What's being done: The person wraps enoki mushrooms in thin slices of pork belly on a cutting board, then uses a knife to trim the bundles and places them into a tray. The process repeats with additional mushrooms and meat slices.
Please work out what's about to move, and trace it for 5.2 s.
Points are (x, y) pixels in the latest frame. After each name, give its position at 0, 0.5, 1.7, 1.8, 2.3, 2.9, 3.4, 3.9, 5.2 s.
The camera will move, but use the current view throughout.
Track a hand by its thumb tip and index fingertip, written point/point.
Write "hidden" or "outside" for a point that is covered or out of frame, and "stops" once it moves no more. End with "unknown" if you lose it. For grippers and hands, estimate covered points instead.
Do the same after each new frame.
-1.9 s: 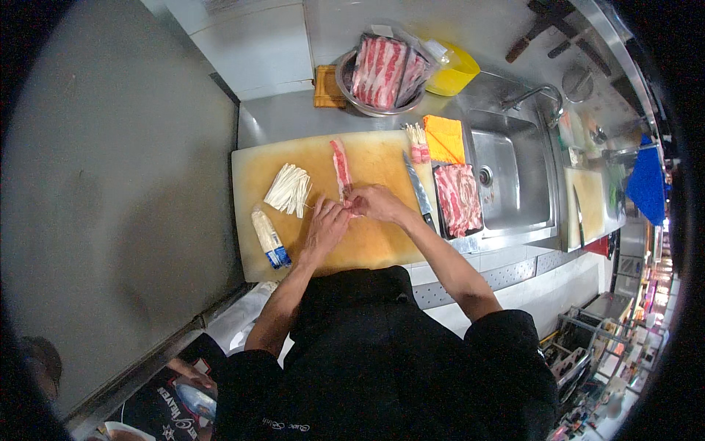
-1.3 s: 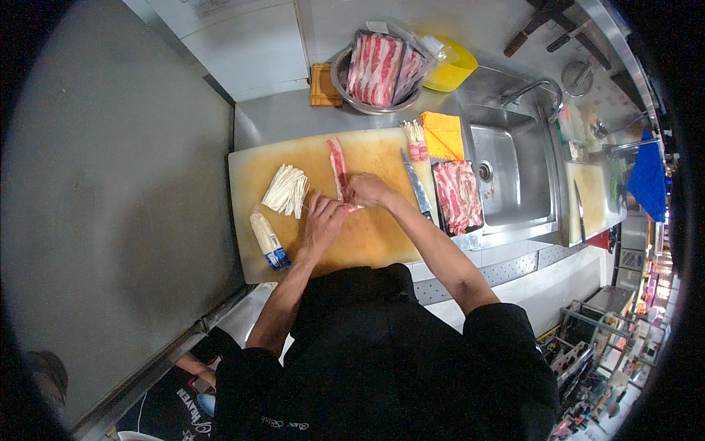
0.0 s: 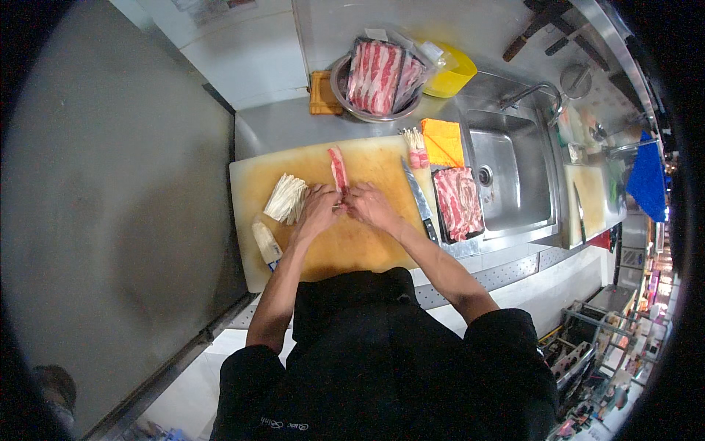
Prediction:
pork belly and enoki roll: (343, 202) (346, 202) (345, 194) (344, 193) (344, 192) (345, 185) (342, 180) (366, 184) (340, 209)
black-handled kitchen knife: (420, 200) (420, 200) (420, 200) (420, 200) (420, 200) (420, 200) (420, 200) (423, 221) (371, 246)
left hand: (343, 209)/(340, 201) (344, 210)/(343, 205) (344, 200)/(343, 194) (343, 199)/(342, 194) (341, 197)/(341, 189) (344, 192)/(341, 178) (344, 190)/(343, 180) (367, 181)/(363, 178) (342, 211)/(331, 210)
right hand: (350, 212)/(349, 203) (352, 204)/(352, 193) (352, 193)/(353, 186) (352, 196)/(352, 187) (350, 192)/(352, 187) (348, 191)/(347, 180) (425, 234)/(433, 220) (426, 255)/(434, 250) (383, 280)/(382, 258)

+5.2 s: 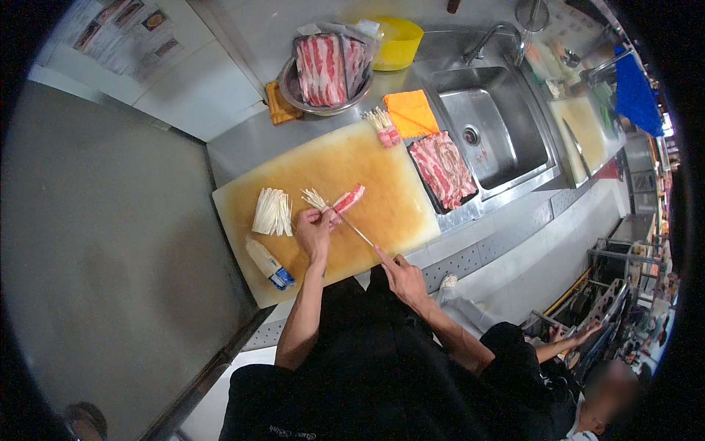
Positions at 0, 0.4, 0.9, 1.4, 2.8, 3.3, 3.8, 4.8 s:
pork belly and enoki roll: (324, 208) (323, 209) (321, 205) (313, 203) (376, 138) stops
black-handled kitchen knife: (363, 237) (362, 243) (398, 265) (387, 203) (391, 207) stops
short pork belly offcut: (349, 198) (349, 198) (349, 198) (349, 198) (349, 198) (377, 219) hidden hidden
left hand: (328, 210)/(318, 211) (329, 213)/(322, 213) (334, 211)/(324, 214) (323, 207)/(321, 211) (354, 151)/(347, 143) (382, 219)/(376, 219) (389, 248)/(389, 233) (351, 266)/(346, 252)
right hand: (385, 268)/(377, 246) (384, 274)/(373, 247) (416, 288)/(409, 266) (402, 237)/(401, 215) (430, 263)/(437, 250) (421, 254)/(424, 241) (449, 200)/(452, 205) (419, 147)/(422, 142)

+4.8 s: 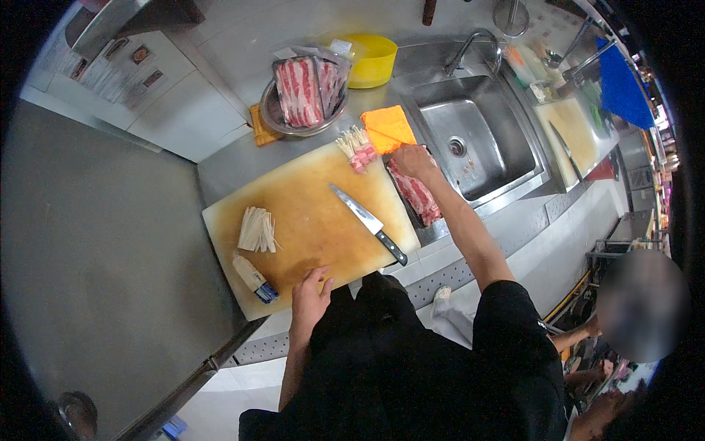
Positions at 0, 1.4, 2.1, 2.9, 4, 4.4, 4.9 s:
long pork belly slice: hidden (406, 199) (311, 246) (303, 267) (319, 265) (307, 244) (298, 226)
left hand: (330, 280)/(325, 267) (398, 219)/(401, 219) (302, 246)/(313, 242) (299, 266)/(313, 264) (295, 289)/(316, 289) (293, 287)/(306, 272) (304, 266)/(318, 254)
right hand: (397, 161)/(400, 156) (417, 156)/(413, 154) (323, 246)/(321, 253) (310, 252)/(305, 255) (349, 238)/(348, 232) (319, 202)/(307, 189) (290, 182)/(277, 177)

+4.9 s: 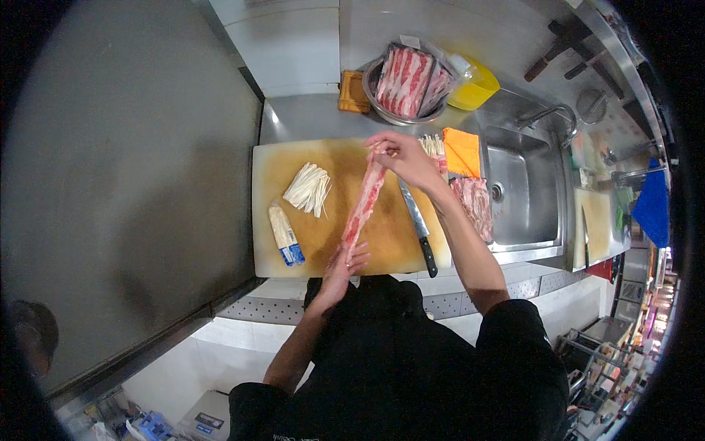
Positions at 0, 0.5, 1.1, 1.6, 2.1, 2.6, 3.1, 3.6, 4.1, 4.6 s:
small bunch of enoki mushrooms: hidden hidden hidden (324, 193) (351, 216) (382, 225) (374, 237) (391, 221) (408, 230) (371, 230)
left hand: (342, 241)/(356, 237) (372, 243)/(381, 245) (318, 217)/(304, 209) (313, 213)/(307, 209) (342, 233)/(344, 233) (367, 240)/(365, 238) (369, 241)/(368, 237) (363, 232)/(357, 229) (367, 235)/(366, 232) (350, 241)/(349, 229)
right hand: (379, 157)/(368, 146) (362, 148)/(356, 141) (371, 227)/(368, 223) (399, 252)/(397, 249) (407, 254)/(403, 250) (392, 249)/(393, 241) (380, 244)/(380, 235) (388, 228)/(390, 224) (402, 234)/(403, 235) (375, 237)/(376, 227)

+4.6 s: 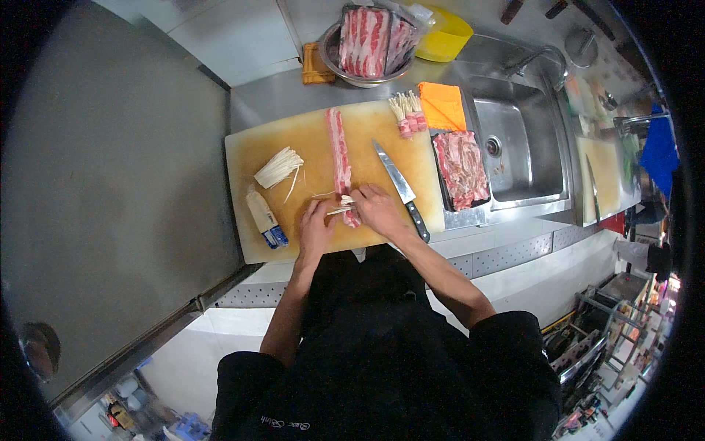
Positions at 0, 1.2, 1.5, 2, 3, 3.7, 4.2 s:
small bunch of enoki mushrooms: (350, 201) (351, 208) (349, 206) (350, 211) (366, 212) (366, 212) (358, 216)
left hand: (333, 215)/(329, 203) (344, 218)/(339, 200) (343, 214)/(339, 207) (347, 217)/(347, 205) (291, 199)/(288, 195) (347, 209)/(346, 204) (332, 216)/(336, 205)
right hand: (358, 207)/(357, 196) (360, 216)/(354, 197) (360, 213)/(354, 197) (361, 217)/(355, 204) (324, 197)/(322, 186) (404, 209)/(403, 203) (359, 209)/(358, 209)

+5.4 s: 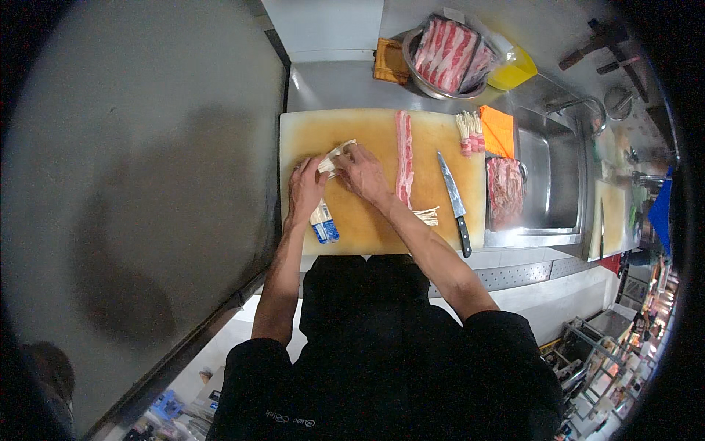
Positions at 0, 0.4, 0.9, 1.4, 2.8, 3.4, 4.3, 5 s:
small bunch of enoki mushrooms: (420, 217) (420, 217) (420, 217) (420, 217) (404, 216) (407, 213) (399, 210) (399, 210)
left hand: (326, 175)/(321, 153) (331, 172)/(317, 152) (331, 169)/(326, 158) (329, 171)/(321, 154) (402, 227)/(401, 215) (402, 215)/(401, 210) (397, 218)/(399, 213) (398, 216)/(399, 202)
right hand: (342, 172)/(338, 159) (343, 161)/(338, 153) (340, 157)/(341, 151) (370, 164)/(370, 157) (413, 222)/(409, 210) (412, 224)/(410, 211) (403, 217)/(406, 210) (408, 213)/(408, 207)

